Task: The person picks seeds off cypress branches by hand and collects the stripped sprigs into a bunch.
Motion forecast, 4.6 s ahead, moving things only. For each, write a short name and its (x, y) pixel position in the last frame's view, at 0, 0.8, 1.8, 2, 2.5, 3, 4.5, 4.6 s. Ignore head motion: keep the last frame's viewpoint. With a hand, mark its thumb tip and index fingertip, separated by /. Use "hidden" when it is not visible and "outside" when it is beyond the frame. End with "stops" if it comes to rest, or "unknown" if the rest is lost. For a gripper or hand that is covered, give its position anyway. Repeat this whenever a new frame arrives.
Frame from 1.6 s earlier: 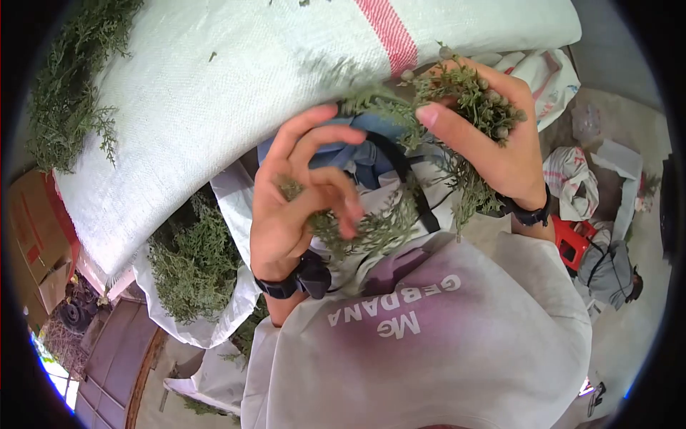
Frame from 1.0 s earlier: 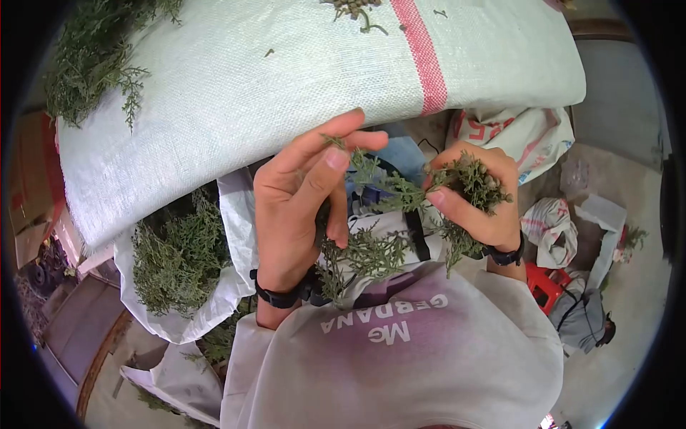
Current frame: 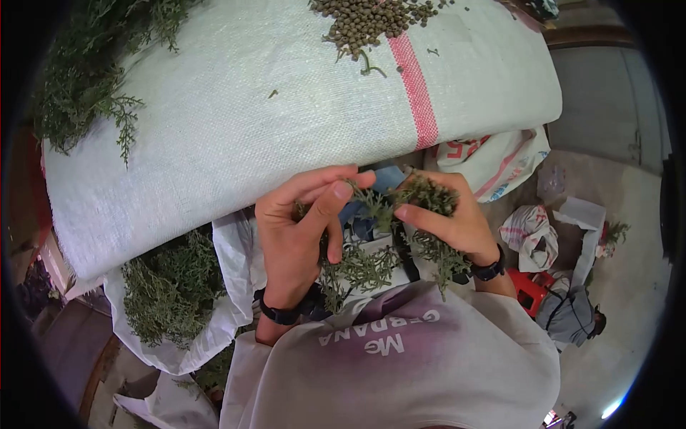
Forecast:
bunch of cypress sprigs with seed tips: (429, 209) (517, 50) (548, 138) (513, 160) (486, 174) (490, 186) (471, 168) (470, 169)
handful of leafy cypress sprigs: (354, 265) (359, 271) (391, 248) (406, 235) (421, 221) (397, 209) (414, 205) (414, 206)
small round cypress seed: hidden hidden (497, 99) (473, 142) (433, 159) (438, 162) (426, 148) (424, 148)
left hand: (339, 186)/(347, 174) (331, 197)/(336, 190) (367, 190)/(367, 178) (401, 178)/(400, 161) (414, 163)/(412, 153) (423, 165)/(422, 156) (411, 160)/(404, 151) (410, 158)/(403, 149)
right hand: (403, 215)/(404, 202) (490, 18)/(488, 10) (510, 102)/(495, 85) (480, 145)/(469, 134) (446, 166)/(448, 143) (444, 171)/(456, 145) (432, 156)/(436, 135) (431, 155)/(436, 135)

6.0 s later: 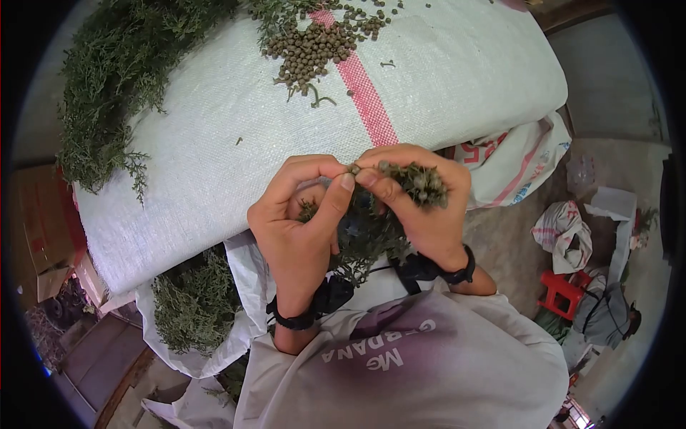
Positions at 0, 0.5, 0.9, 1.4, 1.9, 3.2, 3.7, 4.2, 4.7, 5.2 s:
bunch of cypress sprigs with seed tips: (413, 189) (405, 187) (419, 246) (392, 254) (422, 231) (516, 67) (444, 17) (455, 22) (467, 11) (440, 207)
handful of leafy cypress sprigs: (352, 234) (350, 272) (302, 307) (305, 261) (287, 277) (288, 236) (288, 223) (299, 226) (295, 233) (277, 259)
left hand: (342, 180)/(336, 170) (336, 182)/(340, 175) (237, 235)/(268, 216) (322, 240)/(302, 185) (288, 230)/(299, 207) (291, 199)/(286, 191) (290, 189)/(289, 182) (291, 185)/(293, 179) (294, 188)/(292, 180) (314, 205)/(304, 191)
right hand: (370, 178)/(373, 151) (365, 204)/(366, 149) (384, 259)/(375, 235) (362, 253)/(362, 240) (387, 228)/(394, 221) (481, 42)/(476, 12) outside (414, 3)/outside (431, 1)/outside (363, 222)/(373, 183)

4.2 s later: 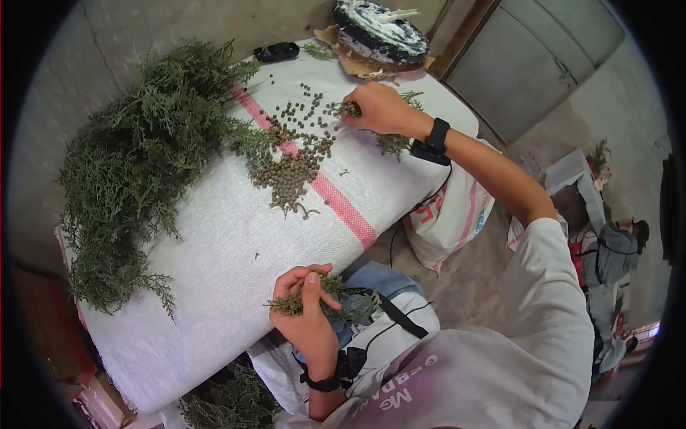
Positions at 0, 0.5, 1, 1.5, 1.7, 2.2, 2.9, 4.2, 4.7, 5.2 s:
bunch of cypress sprigs with seed tips: (377, 121) (384, 116) (408, 242) (406, 254) (406, 254) (425, 251) (423, 240) (394, 293) (394, 304) (411, 277)
handful of leafy cypress sprigs: (325, 300) (326, 302) (328, 311) (333, 312) (334, 309) (354, 303) (355, 295) (304, 312) (287, 331) (273, 329)
small round cypress seed: hidden hidden (367, 256) (363, 267) (365, 262) (383, 260) (383, 255) hidden hidden hidden
left hand: (311, 274)/(310, 270) (317, 272)/(313, 268) (341, 269)/(332, 265) (355, 274)/(344, 271) (353, 270)/(344, 266) (366, 265)/(361, 263) (376, 264)/(368, 259) (265, 276)/(297, 269) (248, 303)/(269, 301) (279, 306)/(286, 306)
right hand: (347, 118)/(350, 107) (361, 119)/(360, 111) (373, 266)/(370, 245) (372, 272)/(370, 256) (370, 270)/(369, 254) (385, 265)/(388, 249) (389, 263)/(390, 245) (376, 305)/(369, 293) (379, 317)/(366, 308) (394, 295)/(391, 286)

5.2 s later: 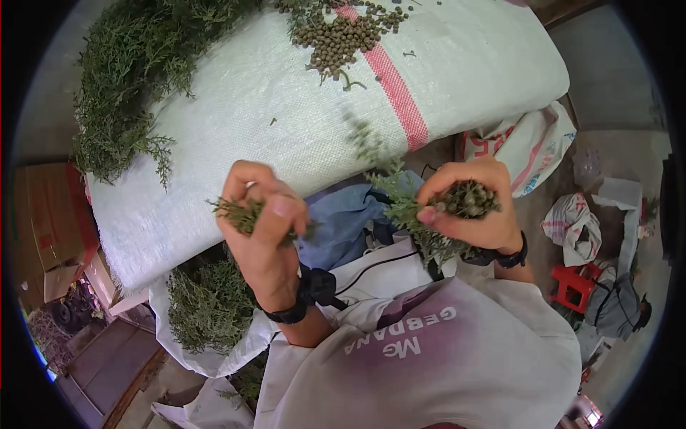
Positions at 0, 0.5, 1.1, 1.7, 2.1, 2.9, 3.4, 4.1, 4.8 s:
bunch of cypress sprigs with seed tips: (456, 206) (435, 221) (522, 153) outside outside (507, 110) (477, 175) (466, 174) (455, 175)
handful of leafy cypress sprigs: (252, 218) (308, 179) (323, 179) (304, 185) (307, 179) (355, 175) (376, 193) (376, 185) (366, 182)
small round cypress seed: hidden hidden hidden hidden hidden (468, 95) (439, 158) (428, 154) (407, 151)
left hand: (268, 187)/(281, 190) (349, 148)/(346, 128) (333, 140)/(335, 131) (325, 153)/(326, 146) (325, 151)/(324, 148) (373, 147)/(370, 140) (410, 168)/(405, 158) (408, 163)/(405, 152) (395, 162)/(391, 151)
right hand: (426, 220)/(428, 207) (408, 229)/(408, 210) (486, 137)/(490, 122) outside outside (478, 93)/(465, 88) (443, 160)/(432, 146) (435, 161)/(426, 146) (415, 161)/(411, 148)

